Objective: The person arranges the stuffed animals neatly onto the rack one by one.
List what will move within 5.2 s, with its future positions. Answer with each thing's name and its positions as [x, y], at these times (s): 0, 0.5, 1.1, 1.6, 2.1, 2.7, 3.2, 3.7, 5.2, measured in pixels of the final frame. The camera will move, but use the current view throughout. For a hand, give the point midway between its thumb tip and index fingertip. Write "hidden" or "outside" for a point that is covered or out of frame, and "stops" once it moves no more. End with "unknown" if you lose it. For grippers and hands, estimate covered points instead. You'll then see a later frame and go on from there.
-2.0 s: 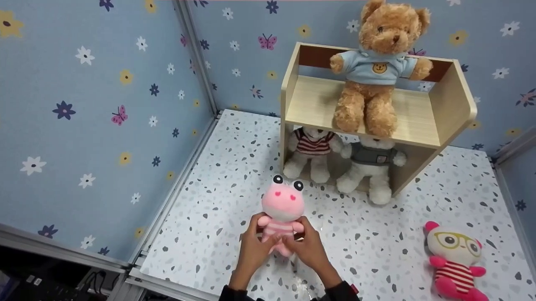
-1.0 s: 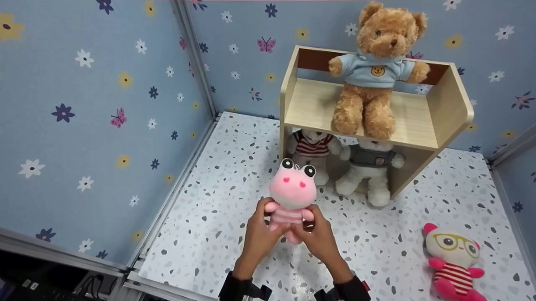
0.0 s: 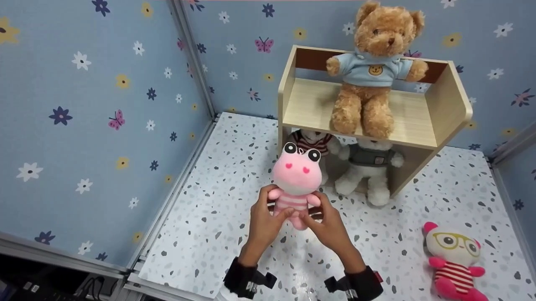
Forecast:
pink frog plush with striped belly: [296, 184] [291, 164] [291, 146] [293, 137] [298, 129] [308, 107] [310, 95] [315, 86] [311, 81]
left hand: [281, 193] [279, 174] [277, 156] [279, 148] [284, 139] [293, 118] [295, 106] [298, 98] [294, 99]
right hand: [297, 199] [328, 183] [398, 145] [448, 117] [455, 106] stops

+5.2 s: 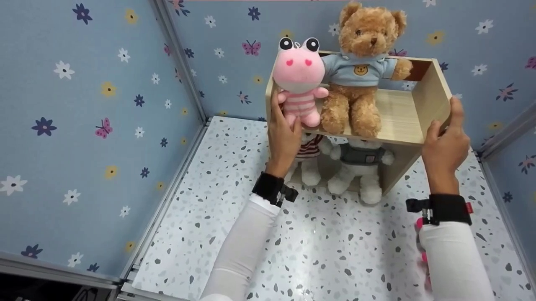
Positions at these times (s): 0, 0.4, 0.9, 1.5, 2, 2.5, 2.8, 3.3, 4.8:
white and pink panda plush with yellow glasses: [420, 245] [420, 245] [420, 245] [420, 245] [420, 245] [420, 245] [420, 245] [446, 253] [414, 245]
left hand: [281, 101] [278, 119] [299, 167] [305, 211] [317, 227] [343, 235] [360, 235] [388, 233] [403, 240]
right hand: [439, 104] [440, 106] [439, 110] [417, 146] [362, 213] [364, 242] [391, 241] [459, 254] [406, 250]

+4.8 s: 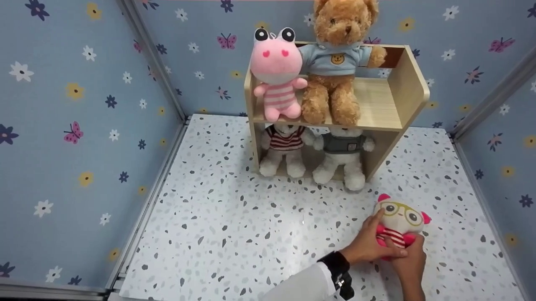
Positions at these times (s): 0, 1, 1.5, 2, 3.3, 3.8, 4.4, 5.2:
white and pink panda plush with yellow glasses: [398, 227] [368, 229] [348, 230] [335, 232] [323, 229] [320, 226] [320, 223] [320, 216]
left hand: [387, 223] [357, 210] [342, 209] [334, 210] [321, 206] [317, 203] [316, 201] [317, 196]
right hand: [391, 232] [366, 227] [353, 226] [348, 226] [348, 220] [353, 219] [347, 215] [342, 207]

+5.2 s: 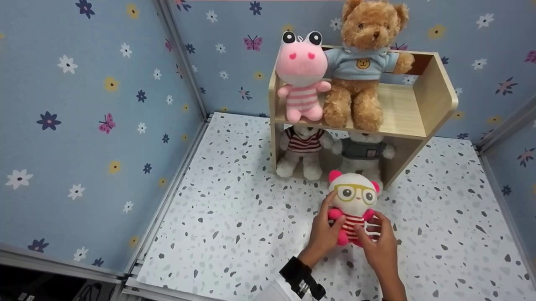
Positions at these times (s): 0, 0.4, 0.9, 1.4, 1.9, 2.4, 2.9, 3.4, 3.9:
white and pink panda plush with yellow glasses: [353, 207] [355, 206] [357, 203] [360, 201] [363, 199] [364, 198] [367, 195] [370, 192] [372, 188]
left hand: [334, 200] [336, 198] [338, 197] [342, 197] [343, 197] [344, 202] [347, 198] [349, 197] [350, 190]
right hand: [358, 212] [358, 210] [358, 208] [359, 207] [361, 206] [360, 205] [361, 203] [363, 199] [367, 192]

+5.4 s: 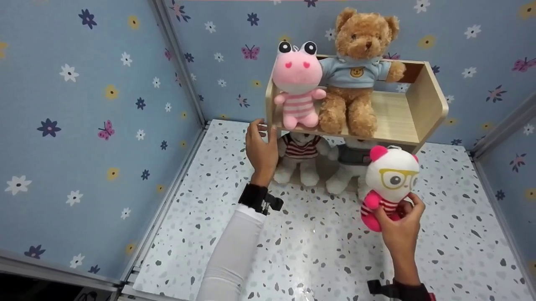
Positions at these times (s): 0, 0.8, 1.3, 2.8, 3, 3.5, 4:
white and pink panda plush with yellow glasses: [389, 188] [403, 170] [411, 147] [414, 110] [414, 106] [410, 101] [408, 98]
right hand: [385, 194] [396, 176] [403, 154] [405, 115] [405, 112] [405, 107] [402, 104]

